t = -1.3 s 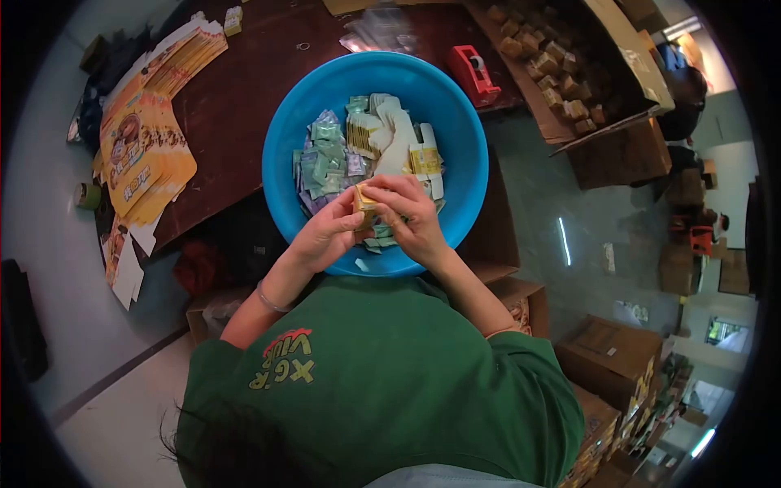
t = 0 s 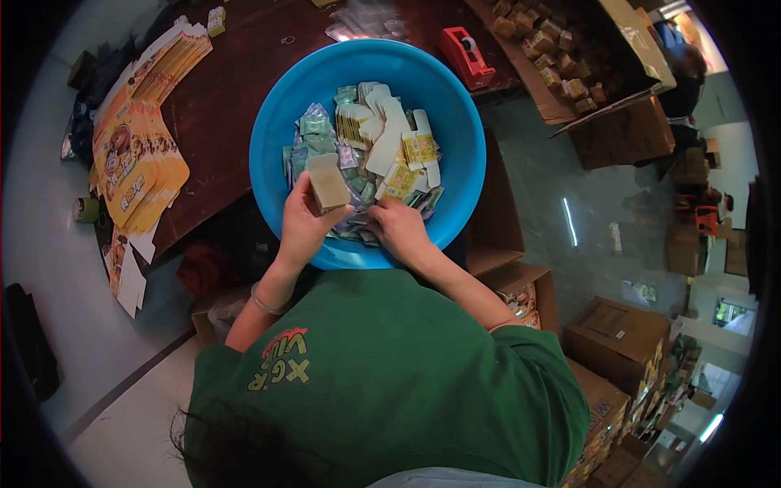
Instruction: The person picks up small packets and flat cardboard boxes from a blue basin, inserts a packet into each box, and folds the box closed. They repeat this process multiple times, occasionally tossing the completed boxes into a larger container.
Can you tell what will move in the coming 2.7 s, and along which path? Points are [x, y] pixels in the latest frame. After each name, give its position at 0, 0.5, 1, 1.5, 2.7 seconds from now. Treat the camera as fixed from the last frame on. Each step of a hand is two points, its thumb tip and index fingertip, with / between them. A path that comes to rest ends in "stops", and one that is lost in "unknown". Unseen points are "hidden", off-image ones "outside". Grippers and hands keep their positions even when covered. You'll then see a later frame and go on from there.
small yellow cardboard box: [327, 187] [350, 204] [362, 207] [352, 205] hidden
left hand: [350, 208]/[334, 174] [354, 219]/[354, 181] [363, 207]/[367, 195] [351, 204]/[360, 194] [344, 200]/[359, 180]
right hand: [370, 226]/[372, 216] [363, 205]/[364, 194] [371, 205]/[360, 177] [359, 216]/[355, 192] [504, 87]/[495, 75]

